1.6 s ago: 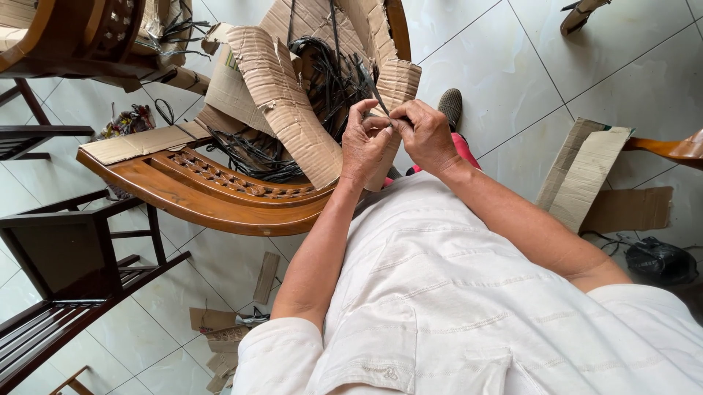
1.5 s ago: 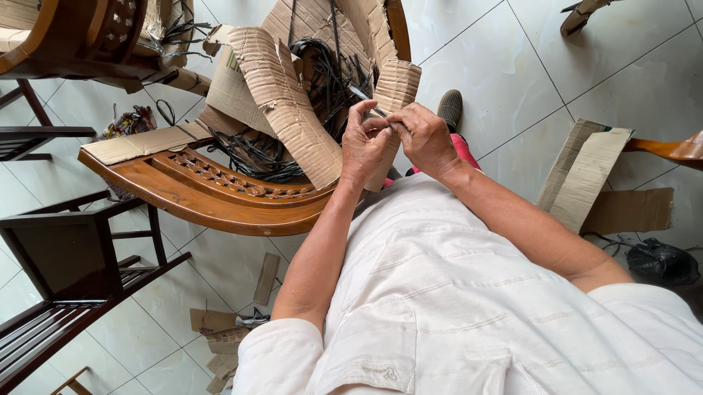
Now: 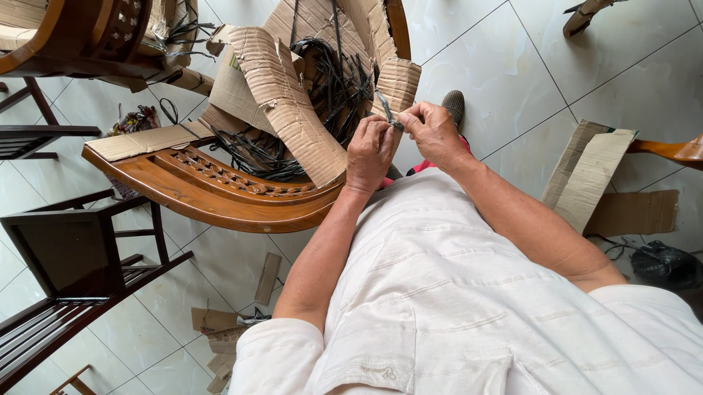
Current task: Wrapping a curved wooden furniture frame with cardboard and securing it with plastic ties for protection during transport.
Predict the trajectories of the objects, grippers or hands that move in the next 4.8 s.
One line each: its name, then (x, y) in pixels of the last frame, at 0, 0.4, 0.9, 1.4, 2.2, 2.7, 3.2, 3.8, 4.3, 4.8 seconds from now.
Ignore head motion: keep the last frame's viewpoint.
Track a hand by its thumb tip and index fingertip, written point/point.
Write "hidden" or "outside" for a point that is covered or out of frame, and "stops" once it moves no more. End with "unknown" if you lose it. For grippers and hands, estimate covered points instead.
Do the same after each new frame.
short black plastic tie: (392, 121) (392, 122) (391, 120) (379, 114) stops
wide creased cardboard sheet: (370, 27) (370, 27) (370, 27) (370, 27) (370, 27) (370, 27) (370, 27) (370, 27) (370, 27) outside
left hand: (391, 126)/(389, 128) (378, 128)/(378, 131) (385, 139)/(374, 134) (381, 115)/(372, 111) (406, 12)/outside (404, 6)/outside (403, 2)/outside outside outside outside
right hand: (402, 114)/(401, 118) (410, 110)/(414, 121) (426, 95)/(428, 84) (453, 111)/(456, 102) (554, 91)/(549, 89) (565, 70)/(557, 69) (575, 59)/(565, 61) outside outside outside

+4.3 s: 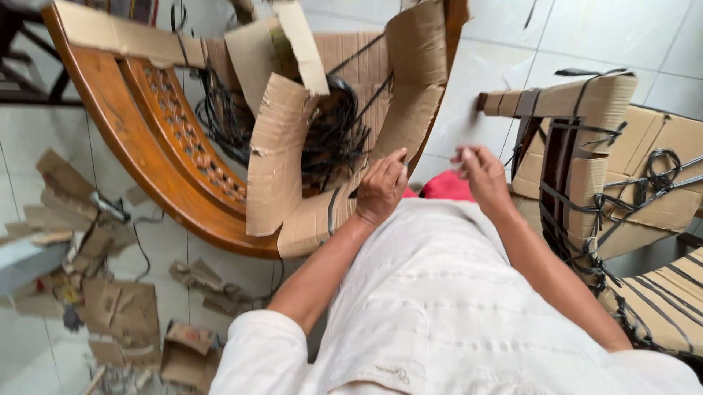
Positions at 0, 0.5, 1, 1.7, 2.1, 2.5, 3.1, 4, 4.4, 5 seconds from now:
long black plastic tie: hidden hidden hidden hidden hidden (343, 122) (320, 118) (403, 102) stops
wide creased cardboard sheet: (411, 104) (415, 88) (414, 75) (388, 101) (392, 93) (392, 93) (397, 95) (411, 88) (419, 87) (420, 87)
left hand: (404, 164)/(403, 168) (411, 163)/(408, 165) (431, 120)/(418, 101) (434, 123)/(418, 116) (431, 121)/(421, 122) (427, 121)/(410, 111) (436, 118)/(419, 99) (430, 119)/(389, 88) (433, 121)/(419, 97) (433, 122)/(419, 97)
right hand: (466, 150)/(460, 146) (441, 80)/(448, 81) (443, 67)/(440, 35) (382, 79)/(383, 75) (314, 97)/(324, 101) (345, 125)/(351, 110) (336, 112)/(345, 111) (473, 117)/(477, 131) (494, 101)/(490, 86) (437, 116)/(441, 106)

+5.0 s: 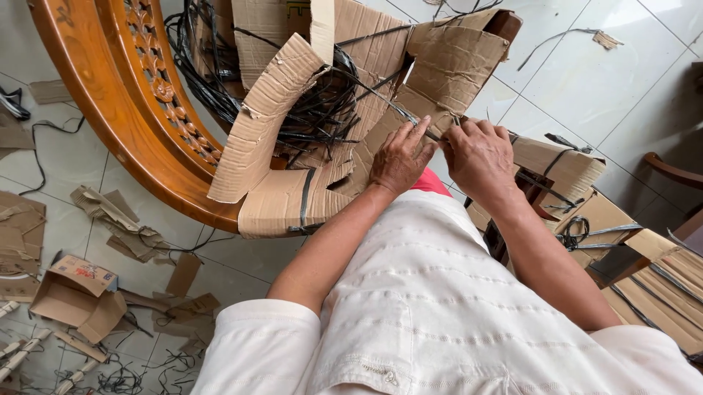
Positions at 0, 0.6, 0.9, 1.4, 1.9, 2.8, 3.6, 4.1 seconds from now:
long black plastic tie: (415, 121) (425, 133) (423, 130) (379, 112) (373, 102) (419, 164) (421, 162) (413, 161)
left hand: (433, 146)/(428, 117) (428, 148)/(424, 116) (426, 140)/(424, 118) (405, 131)/(412, 141) (390, 122)/(398, 107) (404, 121)/(394, 106) (411, 106)/(391, 109) (414, 91)/(396, 97)
right hand: (442, 146)/(449, 137) (469, 142)/(463, 159) (479, 119)/(467, 130) (407, 140)/(406, 114) (396, 149)/(391, 138) (436, 196)/(430, 210) (453, 185)/(442, 200) (471, 175)/(451, 199)

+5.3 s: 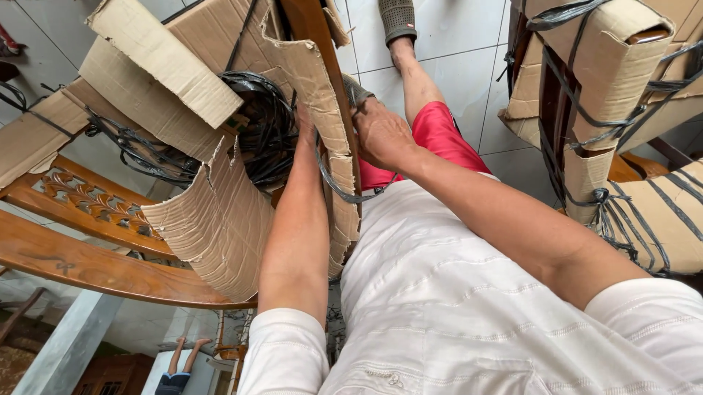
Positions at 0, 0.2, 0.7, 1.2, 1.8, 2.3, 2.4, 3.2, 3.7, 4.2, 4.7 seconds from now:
long black plastic tie: (338, 189) (348, 192) (347, 192) (346, 194) (331, 114) (351, 101) (352, 100) (357, 144) (322, 160) (322, 173) (302, 173)
left hand: (323, 84)/(349, 98) (312, 75)/(340, 94) (304, 81)/(315, 72) (310, 149)/(308, 131) (306, 145)/(308, 144) (265, 132)/(273, 120) (257, 130)/(265, 118) (346, 151)/(355, 127) (343, 162)/(351, 174) (317, 182)/(335, 169) (326, 161)/(341, 165)
right hand: (356, 131)/(350, 107) (355, 125)/(365, 129) (365, 110)/(369, 135) (387, 99)/(395, 133) (394, 83)/(411, 112) (414, 57)/(414, 89) (418, 44)/(418, 78) (371, 180)/(404, 181) (317, 209)/(294, 170) (374, 143)/(365, 135) (344, 211)/(306, 174)

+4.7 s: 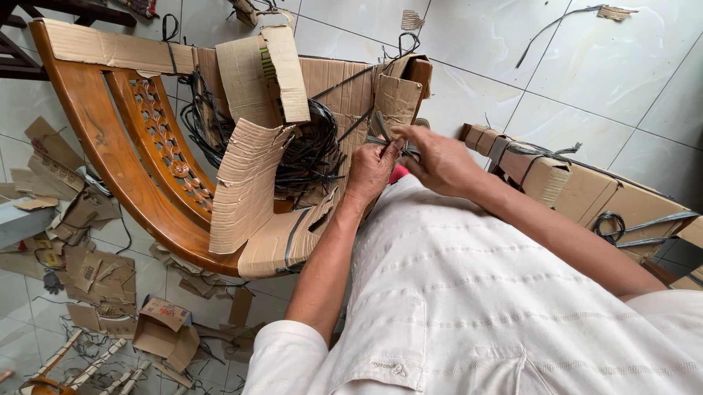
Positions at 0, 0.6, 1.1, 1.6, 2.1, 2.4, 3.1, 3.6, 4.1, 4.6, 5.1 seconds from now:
long black plastic tie: (386, 136) (382, 137) (388, 156) (389, 154) (388, 154) (388, 155) (384, 155) (394, 157) (401, 155) (395, 152) (379, 134)
left hand: (397, 142)/(400, 152) (383, 124)/(391, 142) (383, 123)/(387, 133) (399, 170)/(391, 160) (389, 157)/(385, 172) (394, 170)/(393, 178) (368, 155)/(370, 170) (364, 157)/(365, 172) (382, 130)/(385, 144) (404, 156)/(402, 155) (389, 141)/(390, 152)
right hand: (403, 162)/(396, 130) (400, 149)/(397, 132) (396, 169)/(397, 169) (406, 162)/(399, 158) (403, 159)/(403, 154) (409, 164)/(412, 160) (403, 164)/(409, 164) (443, 165)/(446, 168) (456, 152)/(457, 160) (393, 135)/(392, 144) (392, 145)/(385, 139)

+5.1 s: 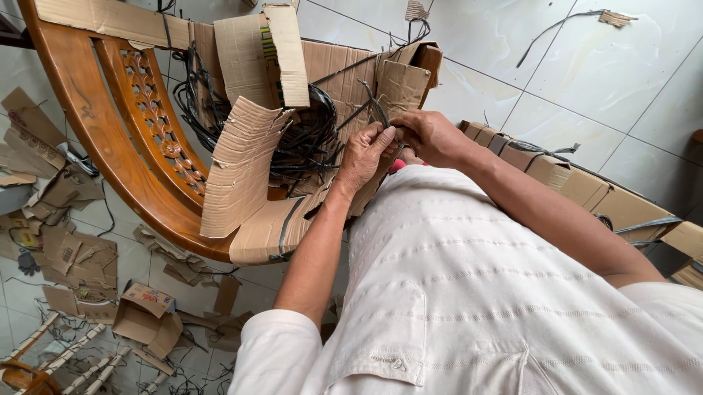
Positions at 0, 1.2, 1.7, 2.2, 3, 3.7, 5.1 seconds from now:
long black plastic tie: (384, 121) (396, 119) (385, 120) (387, 129) (396, 135) (396, 137) (397, 144)
left hand: (395, 128)/(395, 140) (386, 133)/(375, 112) (394, 139)/(381, 116) (390, 139)/(381, 117) (385, 136)/(389, 133) (385, 142)/(389, 139) (397, 175)/(381, 152)
right hand: (398, 133)/(390, 127) (397, 130)/(400, 129) (399, 130)/(395, 125) (398, 138)/(394, 129) (403, 139)/(399, 139) (406, 134)/(409, 135) unknown

